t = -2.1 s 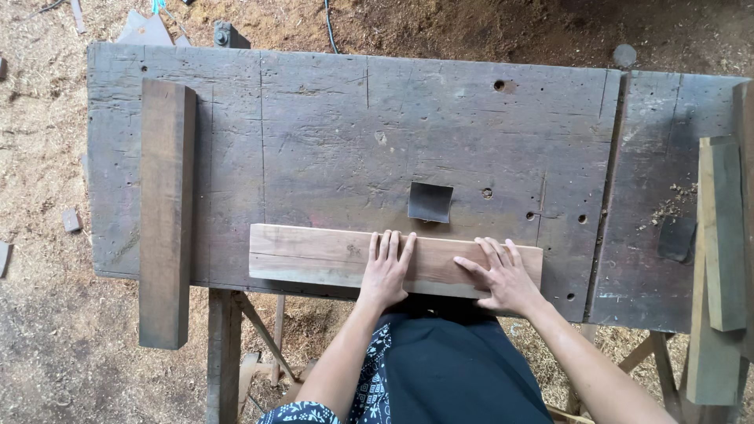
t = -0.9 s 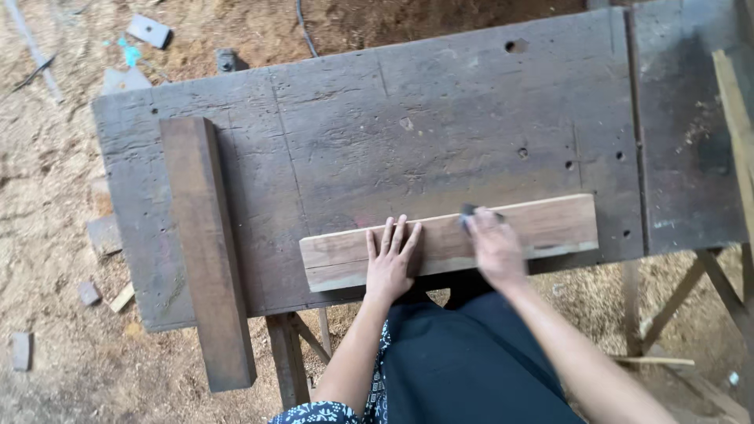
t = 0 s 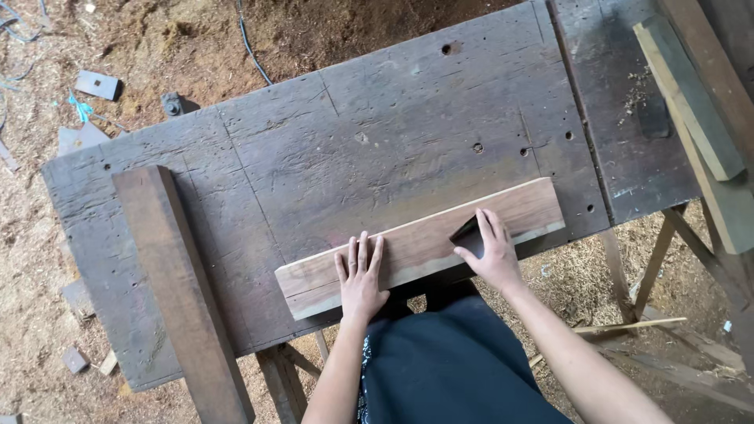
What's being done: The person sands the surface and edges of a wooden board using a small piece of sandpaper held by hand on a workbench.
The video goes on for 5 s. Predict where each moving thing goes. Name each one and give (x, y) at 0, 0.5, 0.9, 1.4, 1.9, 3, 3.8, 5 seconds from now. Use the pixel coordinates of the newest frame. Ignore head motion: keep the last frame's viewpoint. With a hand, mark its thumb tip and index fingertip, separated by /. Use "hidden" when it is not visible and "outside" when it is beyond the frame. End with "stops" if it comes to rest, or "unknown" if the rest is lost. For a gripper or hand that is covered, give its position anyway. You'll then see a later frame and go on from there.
small dark square of sandpaper: (471, 236) (488, 220) (488, 230) (473, 214) (452, 221) (492, 217) (476, 222) (502, 213)
left hand: (380, 292)/(379, 237) (380, 291)/(379, 238) (379, 294)/(380, 238) (378, 295)/(378, 240) (398, 294)/(378, 238) (410, 280)/(389, 238) stops
right hand: (458, 249)/(481, 210) (476, 234)/(485, 216) (493, 253)/(486, 225) (462, 221)/(459, 204) (438, 240)/(435, 219) (473, 227)/(473, 211) (458, 240)/(453, 229) (477, 223)/(474, 208)

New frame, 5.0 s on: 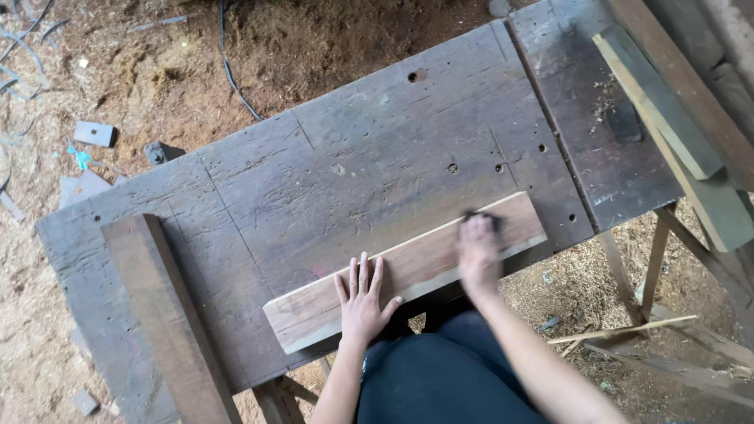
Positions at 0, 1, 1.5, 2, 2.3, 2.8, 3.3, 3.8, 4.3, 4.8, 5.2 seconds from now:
small dark square of sandpaper: (479, 226) (519, 241) (456, 258) (432, 252) (435, 248) (430, 249) (453, 236) (464, 232) (428, 252) (470, 223) (469, 222)
left hand: (401, 298)/(377, 259) (422, 293)/(410, 248) (418, 289)/(403, 249) (406, 290)/(388, 253) (404, 291)/(384, 253) (402, 302)/(378, 260) (407, 295)/(386, 257) (411, 297)/(390, 257) (411, 299)/(388, 255) (413, 306)/(389, 254) (413, 305)/(397, 254)
right hand: (456, 238)/(452, 224) (493, 255)/(490, 239) (455, 269)/(452, 254) (439, 271)/(427, 256) (434, 261)/(426, 244) (438, 267)/(422, 248) (455, 254)/(440, 233) (458, 249)/(449, 231) (437, 269)/(421, 252) (467, 241)/(455, 220) (463, 239)/(453, 218)

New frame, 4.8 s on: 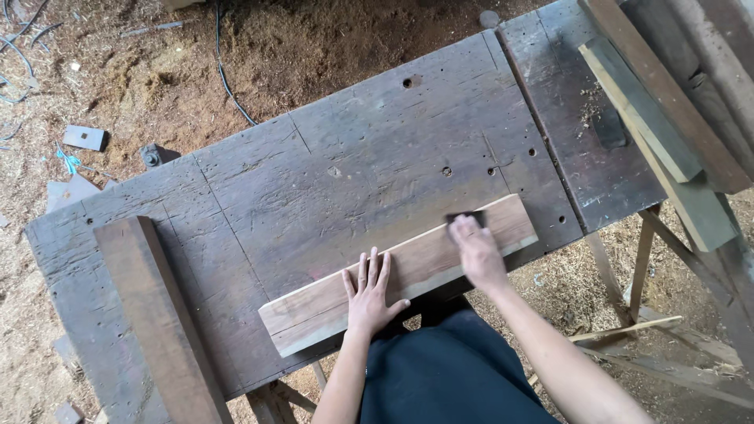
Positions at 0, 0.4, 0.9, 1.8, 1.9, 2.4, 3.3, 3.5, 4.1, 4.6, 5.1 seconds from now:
small dark square of sandpaper: (465, 226) (464, 224) (488, 208) (486, 224) (473, 232) (502, 214) (508, 230) (487, 241) (521, 240) (493, 250) (520, 215)
left hand: (408, 306)/(386, 254) (408, 305)/(393, 254) (411, 305)/(395, 254) (416, 289)/(401, 247) (416, 290)/(401, 247) (416, 290)/(404, 247) (417, 293)/(408, 249) stops
right hand: (462, 243)/(450, 222) (458, 241)/(449, 220) (477, 221)/(471, 209) (478, 242)/(471, 223) (481, 250)/(468, 233) (492, 231)/(486, 213) (498, 249)/(488, 233) (488, 256)/(481, 236) (508, 255)/(505, 235) (494, 263)/(487, 244) (501, 230)/(504, 213)

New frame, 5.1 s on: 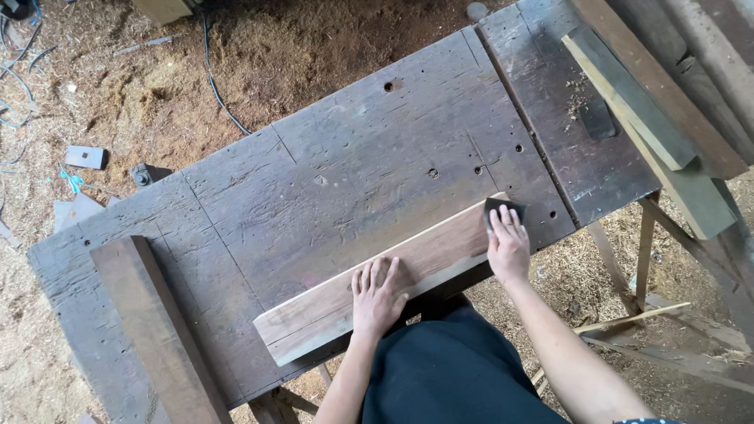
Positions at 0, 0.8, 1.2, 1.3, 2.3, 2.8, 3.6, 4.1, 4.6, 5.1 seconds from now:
small dark square of sandpaper: (503, 216) (451, 240) (442, 247) (489, 223) (448, 243) (412, 264) (413, 255) (436, 242) (434, 253) (420, 257)
left hand: (406, 298)/(395, 259) (391, 316)/(399, 260) (391, 314)/(399, 258) (389, 313)/(398, 258) (387, 309)/(363, 273) (385, 307)/(365, 272) (385, 306)/(367, 270) (373, 311)/(341, 276) (353, 298)/(328, 274) (347, 300)/(326, 278)
right hand: (485, 232)/(487, 214) (459, 263)/(444, 243) (450, 262)/(439, 248) (480, 239)/(480, 225) (441, 260)/(437, 241) (416, 286)/(404, 268) (419, 273)/(408, 258) (438, 258)/(428, 242) (435, 273)/(426, 252) (421, 275)/(406, 250)

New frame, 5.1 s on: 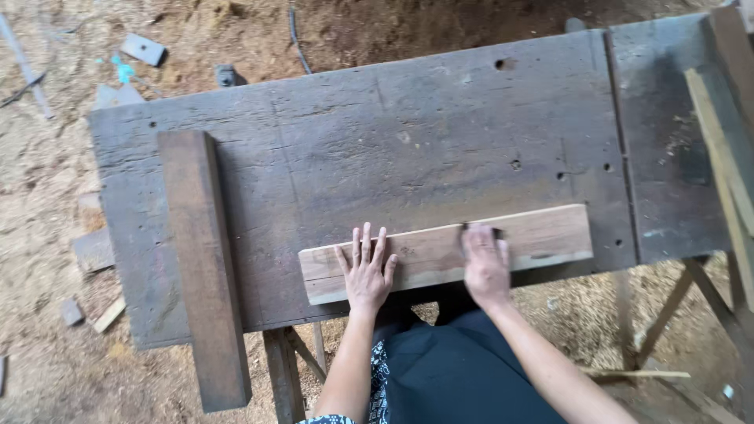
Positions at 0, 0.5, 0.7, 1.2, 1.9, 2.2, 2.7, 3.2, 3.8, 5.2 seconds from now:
small dark square of sandpaper: (479, 238) (450, 230) (422, 244) (466, 229) (448, 233) (432, 245) (408, 273) (424, 240) (428, 236) (429, 259)
left hand: (396, 257)/(382, 229) (389, 262)/(372, 233) (388, 262)/(372, 233) stops
right hand: (474, 256)/(468, 227) (431, 248)/(436, 220) (425, 268)/(411, 241) (453, 245)/(454, 218) (452, 255)/(436, 226) (442, 267)/(422, 245) (419, 294)/(397, 279) (428, 264)/(415, 239) (431, 261)/(420, 236) (434, 282)/(417, 267)

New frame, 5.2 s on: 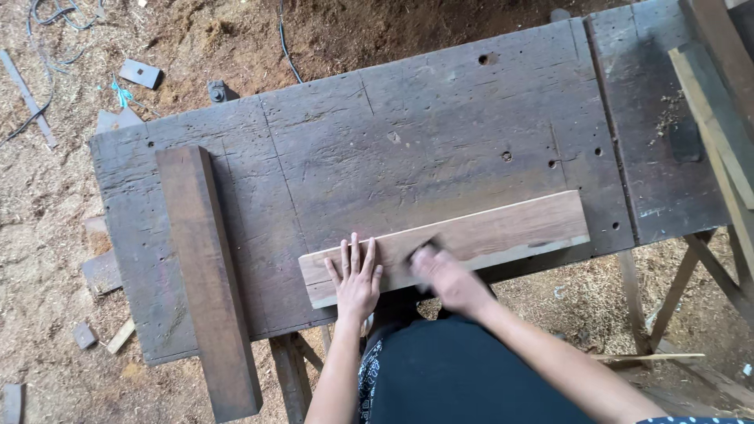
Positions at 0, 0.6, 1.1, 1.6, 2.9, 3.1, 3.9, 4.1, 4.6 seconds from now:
small dark square of sandpaper: (425, 258) (458, 223) (441, 250) (447, 249) (519, 251) (473, 262) (451, 262) (511, 229) (534, 217)
left hand: (380, 267)/(371, 239) (396, 299)/(373, 238) (400, 297)/(370, 238) (402, 290)/(370, 238) (395, 270)/(391, 240) stops
right hand: (432, 280)/(415, 266) (459, 245)/(450, 219) (450, 276)/(432, 256) (459, 268)/(443, 249) (502, 268)/(499, 248) (479, 280)/(472, 257) (466, 278)/(454, 257) (500, 240)/(497, 225) (518, 227)/(520, 210)

